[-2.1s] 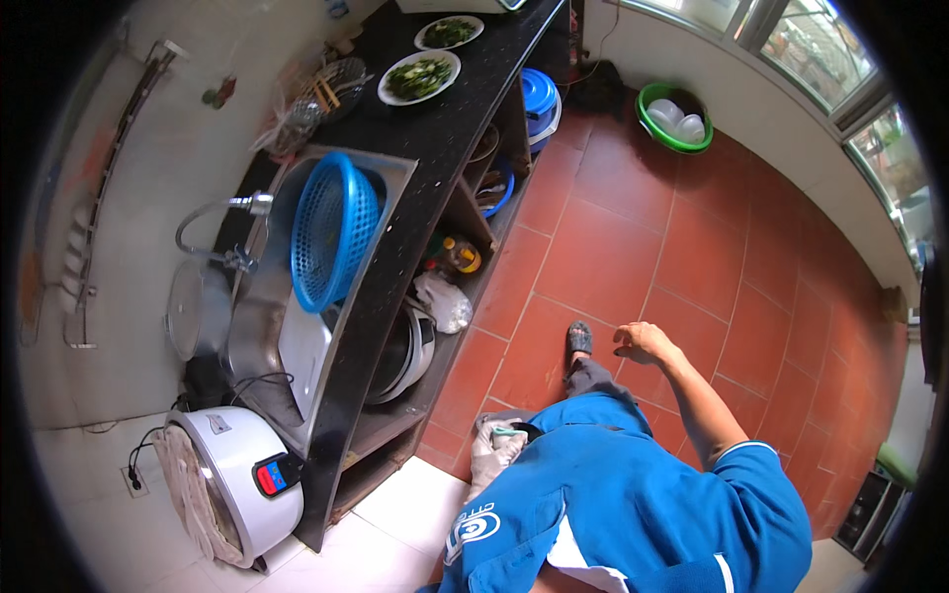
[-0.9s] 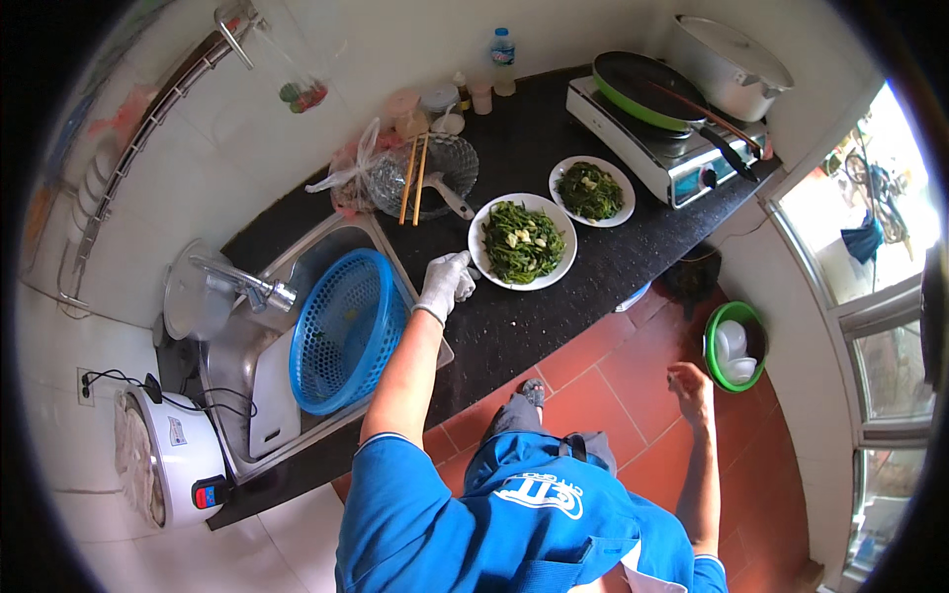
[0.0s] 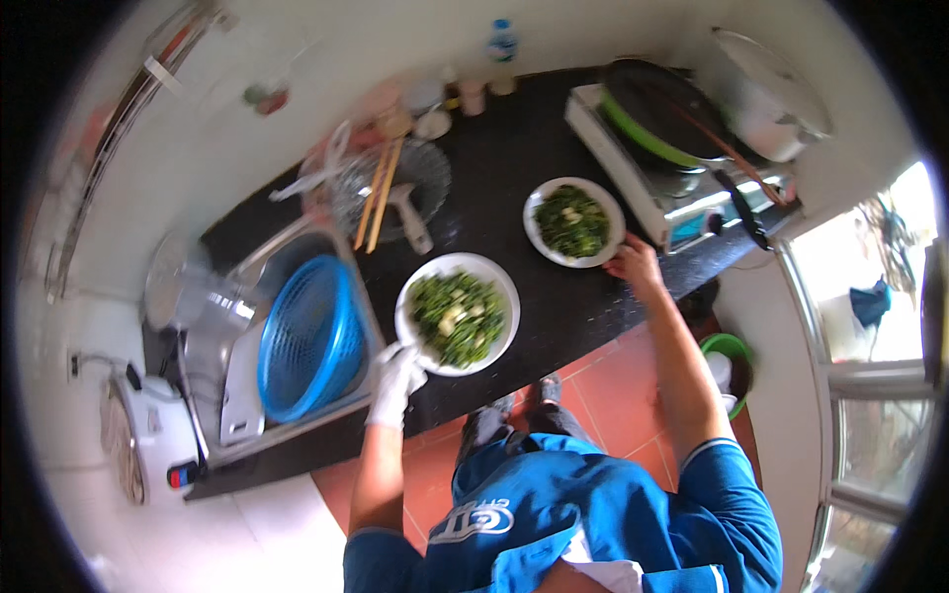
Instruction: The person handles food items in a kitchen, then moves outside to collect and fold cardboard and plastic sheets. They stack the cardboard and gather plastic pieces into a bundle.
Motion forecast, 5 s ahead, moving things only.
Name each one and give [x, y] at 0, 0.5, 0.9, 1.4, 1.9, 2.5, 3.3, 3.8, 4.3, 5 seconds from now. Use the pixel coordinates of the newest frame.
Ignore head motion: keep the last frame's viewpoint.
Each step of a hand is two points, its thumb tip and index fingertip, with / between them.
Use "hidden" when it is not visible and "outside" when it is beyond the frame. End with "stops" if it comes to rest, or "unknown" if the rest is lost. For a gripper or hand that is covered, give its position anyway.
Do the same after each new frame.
large white plate of stir-fried greens: [457, 313] [436, 336] stops
small white plate of stir-fried greens: [574, 222] [512, 227] stops
large aluminium pot lid: [771, 82] [771, 82] [771, 82] [764, 79] [782, 66] [785, 84] [768, 89] [768, 89] [776, 91] [772, 80]
left hand: [413, 345]/[416, 353] [374, 371]/[378, 385] [338, 365]/[345, 372] [493, 322]/[473, 321] [517, 330]/[496, 318] [549, 288]/[529, 285] [556, 316]/[540, 318] [551, 329]/[544, 329] [538, 335]/[542, 337] [551, 389]/[551, 397]
right hand: [618, 243]/[614, 232] [555, 254]/[554, 240] [700, 145]/[700, 134] [783, 70]/[779, 61] [799, 58]/[795, 53] [801, 74]/[801, 74] [789, 82]/[786, 76] [785, 81]/[783, 73] [793, 69]/[792, 58] [830, 125]/[824, 116]

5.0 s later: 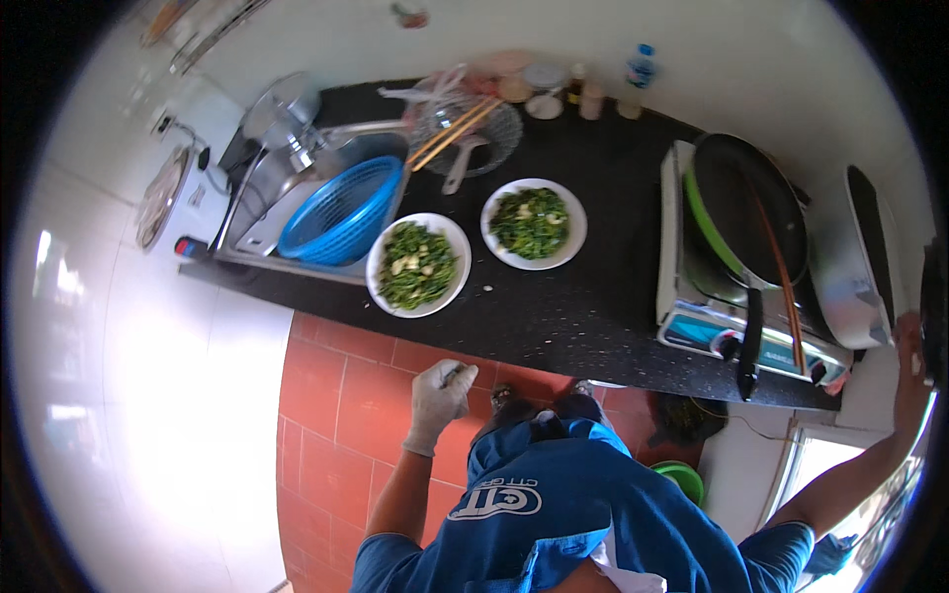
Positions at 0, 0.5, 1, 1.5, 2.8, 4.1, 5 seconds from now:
left hand: [472, 369]/[469, 377] [392, 439]/[391, 449] [460, 536]/[464, 546] [485, 565]/[488, 571] [426, 548]/[428, 551] [398, 531]/[397, 530] [397, 526]/[399, 528]
right hand: [906, 332]/[906, 318] [605, 572]/[570, 506] outside outside [535, 134]/[539, 130] [441, 95]/[447, 78] [421, 68]/[424, 65]

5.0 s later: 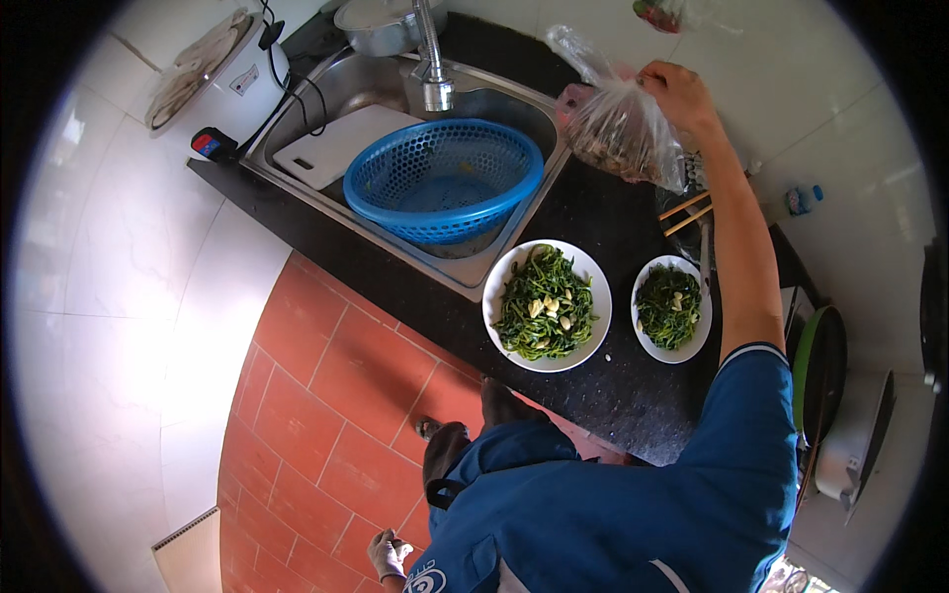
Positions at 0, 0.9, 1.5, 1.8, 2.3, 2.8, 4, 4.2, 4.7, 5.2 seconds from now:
clear plastic bag of meat pieces: [623, 130] [590, 201] [587, 204] [589, 206] [583, 201] [594, 205] stops
left hand: [389, 529]/[390, 531] [387, 504]/[388, 506] [392, 508]/[393, 510] [388, 482]/[384, 477] [347, 453]/[350, 449] [364, 440]/[362, 440] [300, 300]/[305, 303] [293, 283]/[298, 286] [286, 295]/[292, 295] [287, 301]/[293, 301]
right hand: [645, 76]/[643, 72] [625, 186]/[623, 181] [626, 170]/[627, 164] [625, 176]/[628, 170] [611, 207]/[622, 194] [640, 150]/[647, 140] unknown

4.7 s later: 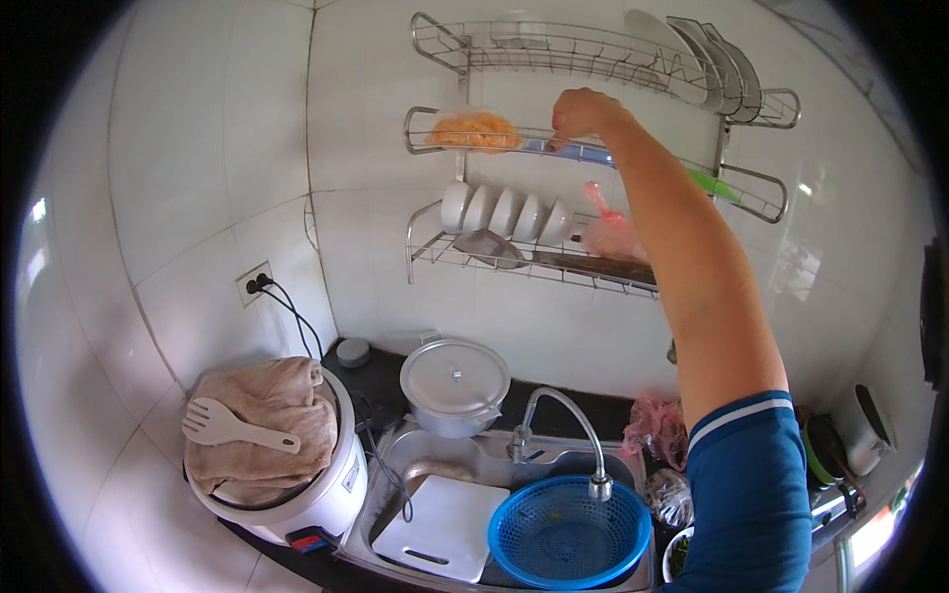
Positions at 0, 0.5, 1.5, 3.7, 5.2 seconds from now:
white shell-shaped plate: [663, 56] [663, 56] hidden [763, 350] [610, 567]
flat light-blue plastic piece: [575, 151] [577, 135] [554, 146] stops
left hand: outside outside outside [585, 551]/[575, 563] [575, 587]/[572, 589]
right hand: [557, 151]/[561, 126] [579, 139]/[571, 124] [773, 225]/[781, 220] [845, 331]/[838, 320] [683, 480]/[678, 469]

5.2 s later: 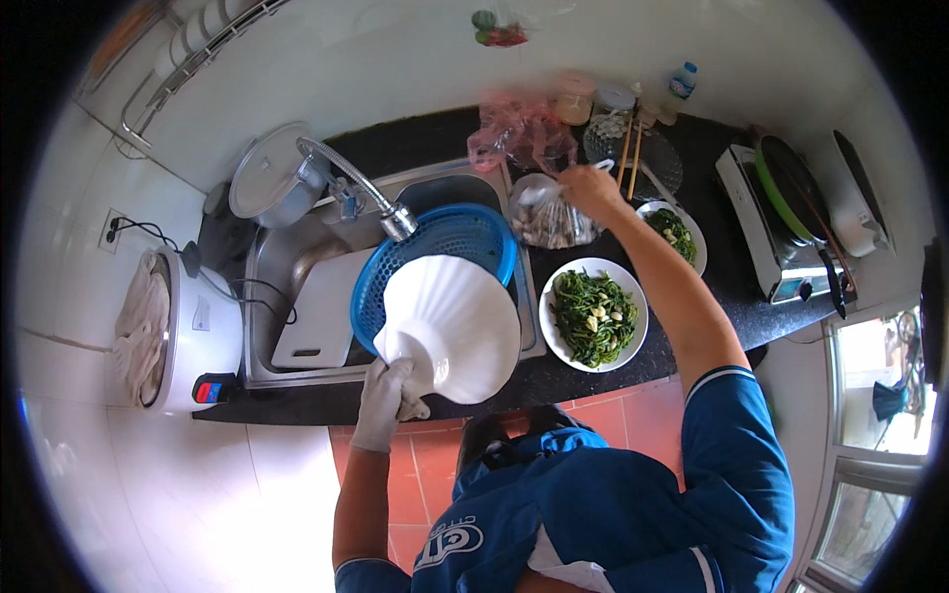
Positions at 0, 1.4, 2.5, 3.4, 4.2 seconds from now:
clear plastic bag of meat pieces: [550, 212] [566, 176] [555, 206] [564, 206] [575, 208]
white shell-shaped plate: [449, 328] [566, 227] stops
left hand: [406, 360]/[415, 361] [538, 236]/[541, 243] [533, 141]/[537, 142] [531, 158]/[532, 158] [522, 153]/[522, 156]
right hand: [568, 194]/[559, 180] [581, 152]/[576, 147] [579, 191]/[579, 189] [592, 187]/[597, 182] [646, 200]/[653, 194]

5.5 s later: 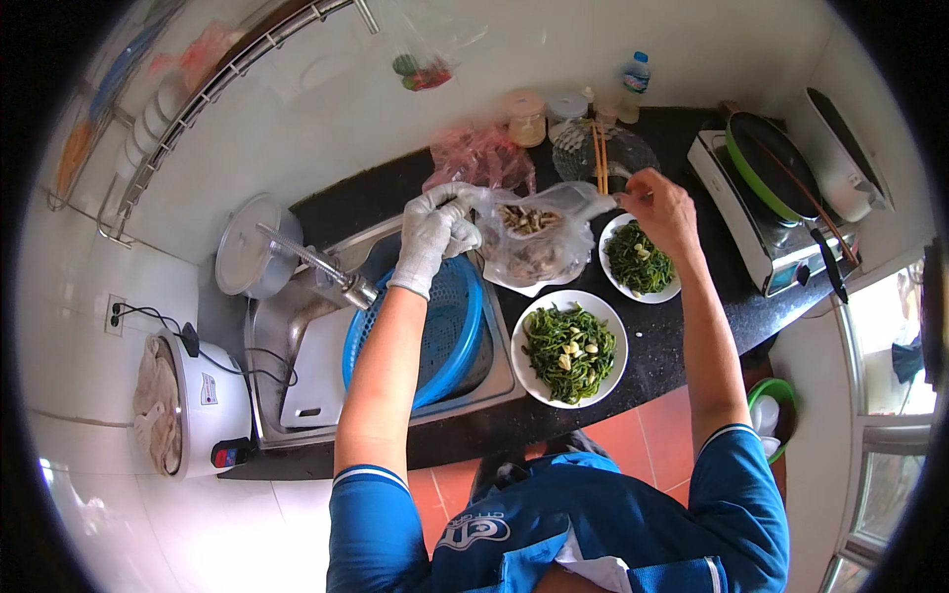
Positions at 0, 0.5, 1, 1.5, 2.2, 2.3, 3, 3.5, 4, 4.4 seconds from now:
small piece of cooked meat: hidden hidden hidden hidden [533, 229] [541, 221] outside outside hidden hidden
left hand: [467, 203]/[473, 196] [476, 236]/[480, 227] [466, 249]/[471, 240] [476, 270]/[476, 250] [415, 324]/[414, 304] [398, 341]/[398, 320] [386, 416]/[392, 386] [415, 432]/[433, 406] [656, 530]/[666, 513] [739, 589]/[736, 582]
right hand: [626, 192]/[631, 188] [567, 232]/[563, 226] [561, 267]/[555, 262] [539, 243]/[540, 242] [545, 235]/[547, 232] [549, 227]/[552, 222] outside outside unknown

